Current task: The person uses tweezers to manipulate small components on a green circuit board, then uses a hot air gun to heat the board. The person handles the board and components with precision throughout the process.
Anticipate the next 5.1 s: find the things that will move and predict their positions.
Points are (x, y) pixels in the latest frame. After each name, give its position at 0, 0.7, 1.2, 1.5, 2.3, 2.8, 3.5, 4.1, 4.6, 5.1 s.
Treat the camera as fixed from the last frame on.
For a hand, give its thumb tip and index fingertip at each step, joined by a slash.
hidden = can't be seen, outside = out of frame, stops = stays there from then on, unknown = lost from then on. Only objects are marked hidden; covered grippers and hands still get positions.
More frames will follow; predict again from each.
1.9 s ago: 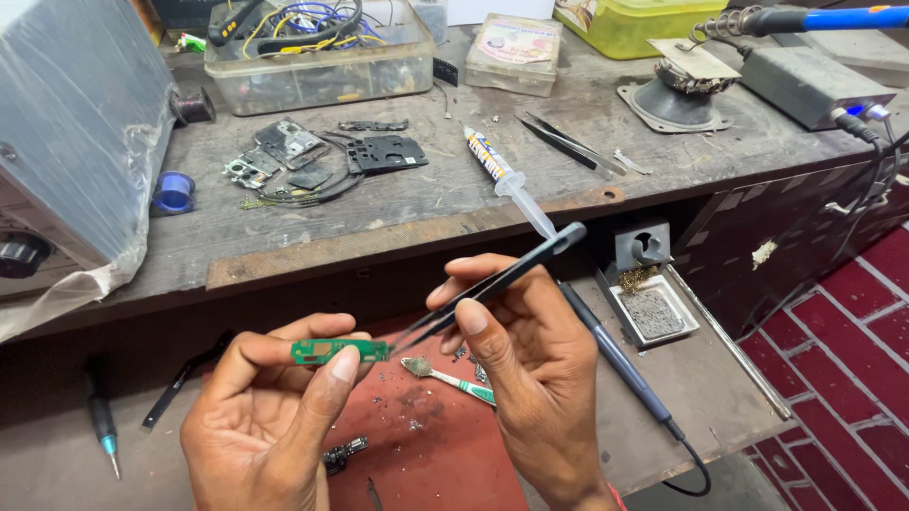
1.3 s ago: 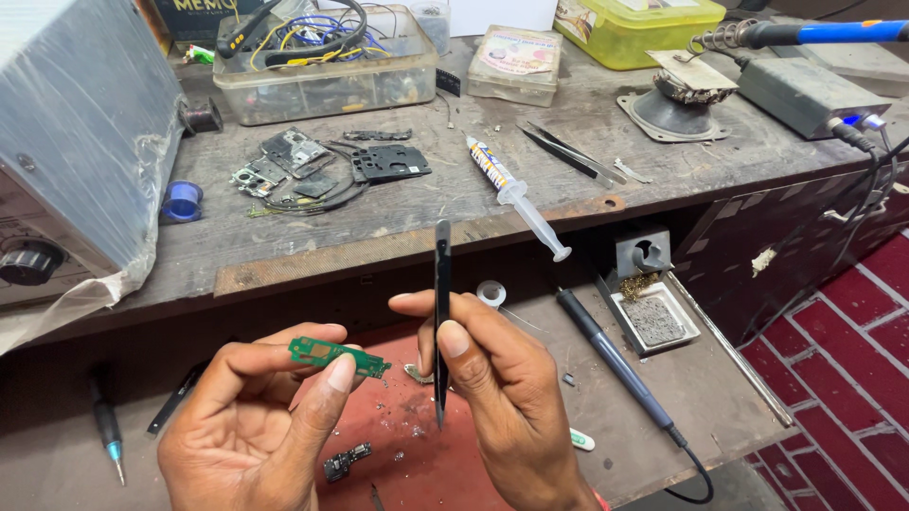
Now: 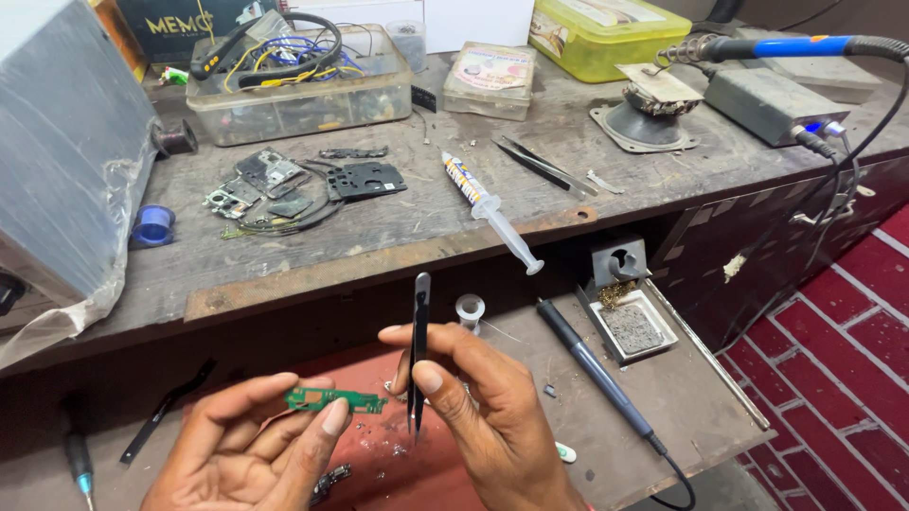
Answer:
green circuit board: (335, 400) (339, 411) (343, 405) (345, 403) (346, 382) (363, 385) (369, 391) (357, 379) stops
black tweezers: (418, 358) (411, 364) (403, 381) (399, 387) (407, 373) (423, 396) (430, 400) (501, 449) (482, 432) (462, 415)
left hand: (323, 419)/(285, 382) (319, 417)/(291, 401) (317, 413)/(312, 385) (321, 419)/(326, 393) (327, 403)/(331, 367) (353, 398)/(352, 371) (355, 409)/(354, 380) (340, 397)/(342, 371) (342, 389)/(346, 361) (337, 405)/(339, 380)
right hand: (419, 372)/(394, 336) (411, 377)/(388, 354) (405, 386)/(380, 358) (402, 393)/(377, 361) (408, 376)/(390, 343) (420, 411)/(418, 392) (427, 418)/(415, 396) (428, 429)/(426, 425) (429, 449)/(428, 446) (427, 445)/(426, 443)

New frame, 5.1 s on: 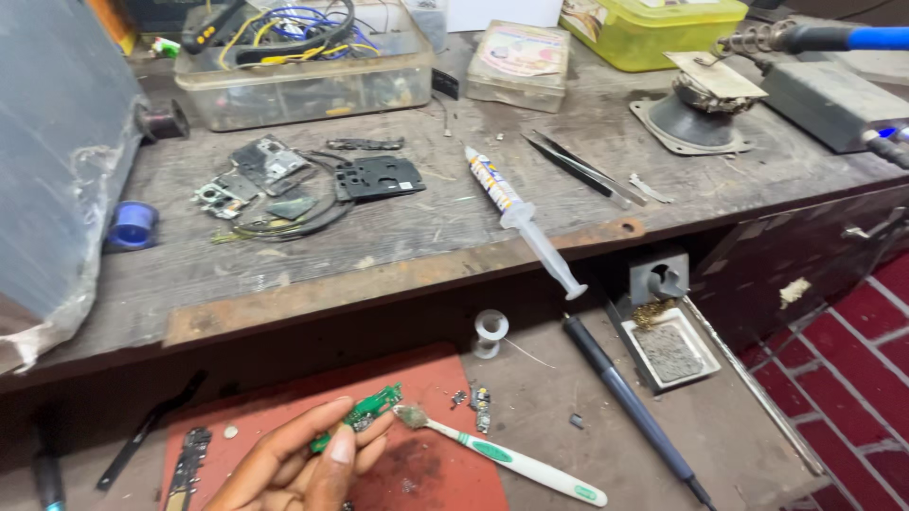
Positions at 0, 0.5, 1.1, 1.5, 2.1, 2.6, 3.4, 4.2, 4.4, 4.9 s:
green circuit board: (358, 417) (353, 413) (351, 403) (356, 400) (356, 390) (341, 385) (326, 373) (324, 386) stops
black tweezers: (480, 469) (457, 449) (435, 386) (431, 397) (426, 409) (407, 396) (393, 366) (440, 407) (440, 406) (423, 371)
left hand: (335, 443)/(338, 410) (338, 433)/(342, 398) (346, 420)/(343, 377) (349, 424)/(345, 381) (345, 413)/(345, 369) (333, 406)/(328, 353) (322, 395)/(314, 349) (315, 405)/(311, 356) (313, 407)/(313, 358) (322, 409)/(321, 357)
right hand: (438, 500)/(436, 493) (444, 472)/(444, 462) (427, 406)/(420, 404) (428, 408)/(407, 396) (420, 417)/(400, 393) (407, 405)/(389, 380) (382, 380)/(380, 362) (433, 416)/(437, 384) (435, 413)/(440, 388) (423, 347)/(393, 371)

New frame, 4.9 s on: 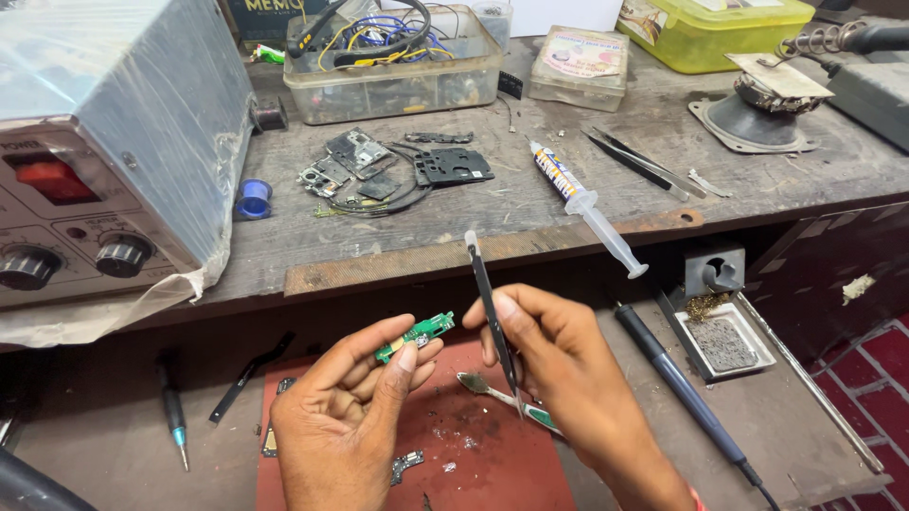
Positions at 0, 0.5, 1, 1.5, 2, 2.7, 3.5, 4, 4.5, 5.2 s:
green circuit board: (415, 336) (415, 338) (419, 339) (423, 348) (428, 353) (430, 359) (435, 363) (423, 374) (413, 377) (423, 384)
black tweezers: (496, 325) (503, 346) (509, 358) (511, 337) (552, 330) (572, 351) (569, 351) (569, 348) (570, 346) (559, 349)
left hand: (410, 350)/(407, 309) (410, 354)/(407, 312) (416, 352)/(412, 319) (420, 365)/(418, 331) (423, 370)/(419, 335) (426, 380)/(423, 347) (428, 385)/(428, 349) (414, 398)/(413, 350) (397, 396)/(408, 358) (385, 393)/(418, 375)
right hand: (497, 303)/(468, 325) (515, 324)/(480, 343) (519, 335)/(476, 345) (534, 337)/(482, 309) (535, 346)/(516, 337) (530, 355)/(534, 332) (528, 355)/(534, 331) (535, 356)/(536, 332) (542, 357)/(539, 328) (534, 360)/(535, 336)

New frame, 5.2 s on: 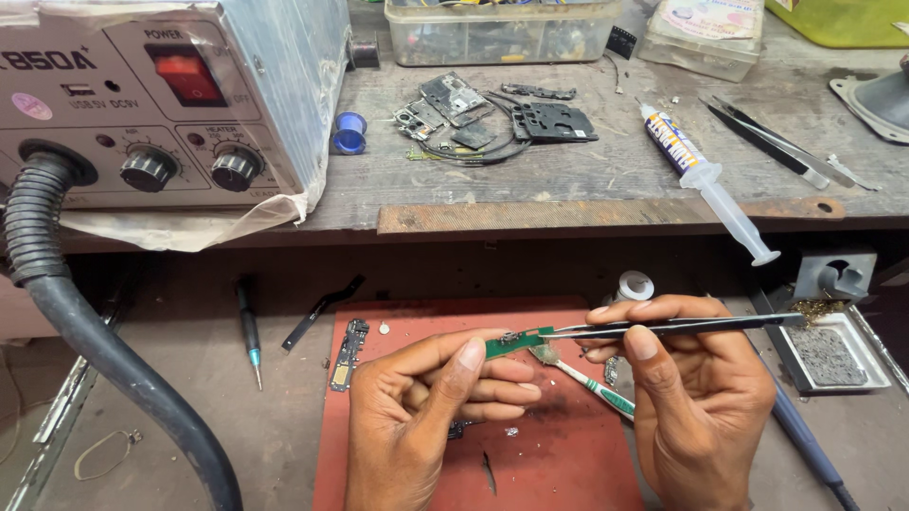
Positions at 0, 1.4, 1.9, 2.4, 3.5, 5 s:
green circuit board: (511, 342) (482, 364) (445, 364) (441, 378) (430, 390) (454, 402)
black tweezers: (670, 326) (634, 333) (614, 338) (601, 350) (581, 361) (594, 360)
left hand: (473, 345)/(504, 332) (438, 380)/(444, 365) (397, 386)/(403, 365) (398, 403)/(396, 370) (387, 415)/(385, 384) (418, 422)/(414, 396)
right hand: (638, 335)/(641, 310) (599, 350)/(599, 326) (578, 353)/(575, 328) (568, 362)/(565, 336) (556, 373)/(551, 351) (563, 374)/(562, 351)

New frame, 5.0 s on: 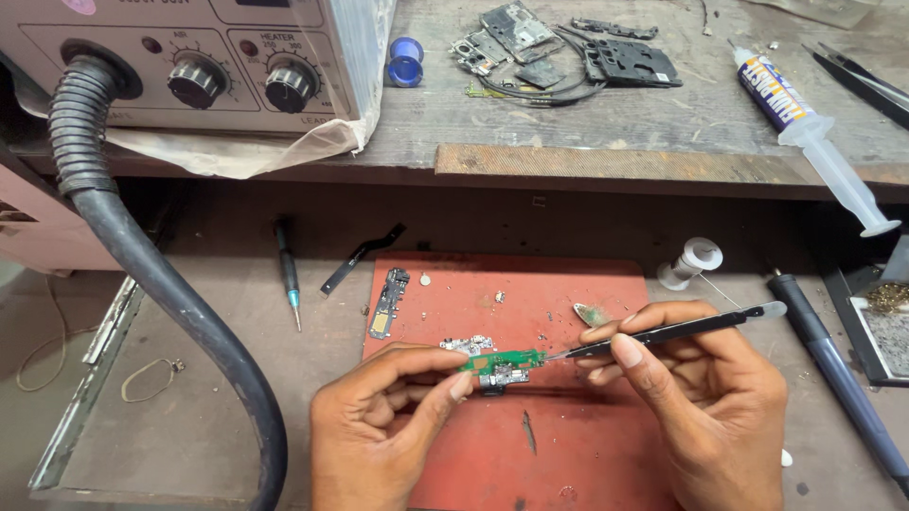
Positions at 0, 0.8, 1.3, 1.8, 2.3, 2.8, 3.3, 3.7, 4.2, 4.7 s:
green circuit board: (503, 365) (537, 363) stops
black tweezers: (665, 334) (683, 335) (688, 333) (693, 329) (668, 329) (653, 329) (648, 330) (640, 331) (633, 324) (633, 327)
left hand: (463, 382)/(461, 355) (499, 381)/(498, 350) (516, 381)/(508, 355) (515, 390)/(511, 359) (523, 388)/(519, 357) (487, 385)/(484, 362) (439, 374)/(435, 343) (441, 373)/(431, 338) (449, 369)/(443, 331) (451, 369)/(443, 337)
right hand: (627, 346)/(627, 322) (649, 340)/(645, 327) (651, 338)/(654, 325) (650, 334)/(655, 318) (630, 337)/(634, 317) (616, 337)/(620, 316) (612, 337)/(617, 317) (602, 340)/(607, 320) (597, 337)/(600, 311) (599, 338)/(602, 314)

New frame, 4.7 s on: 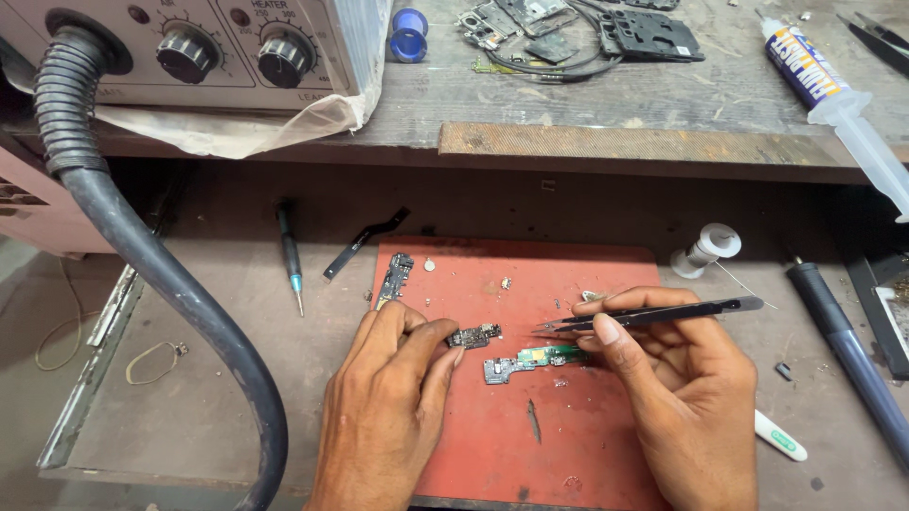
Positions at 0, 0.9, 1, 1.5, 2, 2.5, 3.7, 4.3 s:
black tweezers: (646, 317) (647, 318) (647, 318) (650, 318) (648, 320) (659, 320) (659, 319) (666, 323)
small dark circuit board: (473, 336) (486, 347) (488, 346) (497, 342) (507, 349) (516, 355) (524, 350) (526, 348)
left hand: (455, 357)/(447, 324) (464, 356)/(459, 343) (465, 359)/(462, 334) (473, 359)/(474, 330) (478, 357)/(483, 334) (479, 358)/(490, 334) (499, 374)/(499, 329) (498, 362)/(497, 341)
right hand: (610, 327)/(613, 303) (610, 330)/(613, 303) (610, 330)/(613, 303) (612, 332)/(616, 302) (620, 334)/(626, 303) (630, 333)/(634, 305) (636, 326)/(640, 304) (638, 336)/(647, 305)

